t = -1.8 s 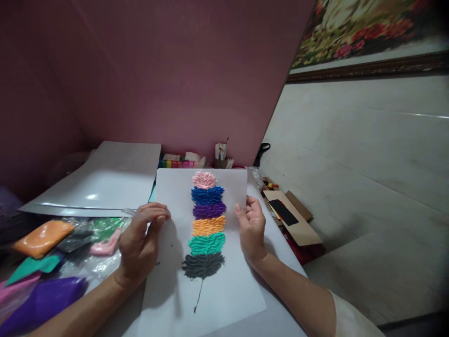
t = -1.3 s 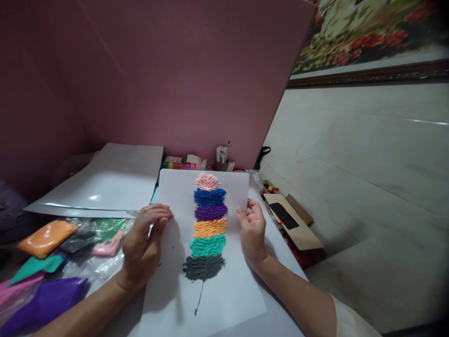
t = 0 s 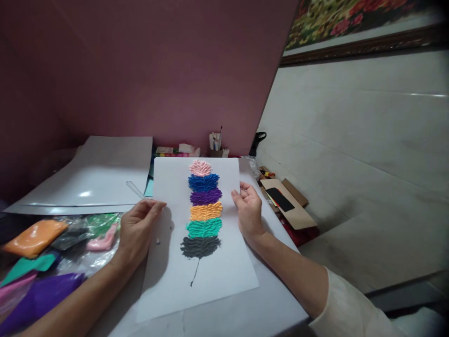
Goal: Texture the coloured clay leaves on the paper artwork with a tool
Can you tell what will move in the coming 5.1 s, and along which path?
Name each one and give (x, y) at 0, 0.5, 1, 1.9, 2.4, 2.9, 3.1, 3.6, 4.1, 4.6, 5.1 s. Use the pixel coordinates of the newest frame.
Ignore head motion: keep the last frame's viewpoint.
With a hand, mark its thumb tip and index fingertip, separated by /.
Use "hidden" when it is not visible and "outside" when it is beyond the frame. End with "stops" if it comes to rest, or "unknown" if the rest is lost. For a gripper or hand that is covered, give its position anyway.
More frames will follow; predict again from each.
white paper with coloured clay leaves: (201, 220) (193, 212) (189, 207) (190, 208) (189, 211) (188, 219) (187, 223) stops
clear plastic sculpting tool: (138, 193) (122, 191) (115, 189) (117, 190) (119, 188) (120, 188) (125, 191) (176, 186) (213, 182) (227, 164) (210, 187)
left hand: (165, 203)/(162, 208) (151, 199)/(151, 203) (146, 198)/(146, 200) (149, 198)/(149, 201) (148, 198)/(149, 202) (147, 197)/(148, 202) (153, 199)/(157, 202) (191, 249)/(206, 217) (222, 292)/(221, 295) (223, 301)/(219, 305) (224, 297)/(222, 298)
right hand: (232, 190)/(237, 183) (224, 193)/(227, 189) (219, 198)/(223, 197) unknown

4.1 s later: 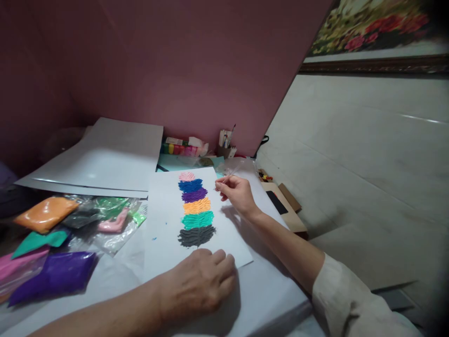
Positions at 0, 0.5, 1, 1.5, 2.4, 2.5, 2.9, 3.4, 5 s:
clear plastic sculpting tool: (226, 178) (243, 162) (220, 182) (218, 181) (217, 183) (217, 182) (218, 182) (219, 183) (226, 179)
left hand: (230, 281)/(228, 284) (230, 290)/(225, 293) (230, 287)/(228, 288) (229, 287)/(227, 288) (228, 286)/(228, 287) (228, 287)/(228, 287) (228, 286)/(227, 287) (229, 286)/(227, 287) (229, 282)/(232, 284)
right hand: (216, 183)/(218, 185) (225, 174)/(229, 172) (205, 189)/(210, 189) (200, 192)/(208, 192) (200, 192)/(209, 192) (200, 192)/(209, 192) (200, 193)/(208, 193) (201, 191)/(210, 192) (213, 186)/(216, 188)

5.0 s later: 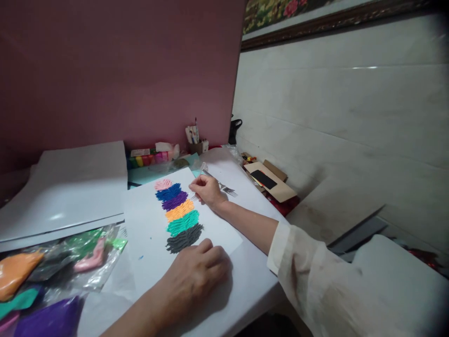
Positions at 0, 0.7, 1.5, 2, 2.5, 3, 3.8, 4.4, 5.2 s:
right hand: (190, 187)/(193, 187) (192, 190)/(191, 191) (193, 191)/(192, 192) (193, 191)/(191, 192) (192, 192)/(190, 193) (192, 193)/(191, 194) (194, 191)/(194, 192) (190, 191)/(189, 192) (188, 193)/(187, 194)

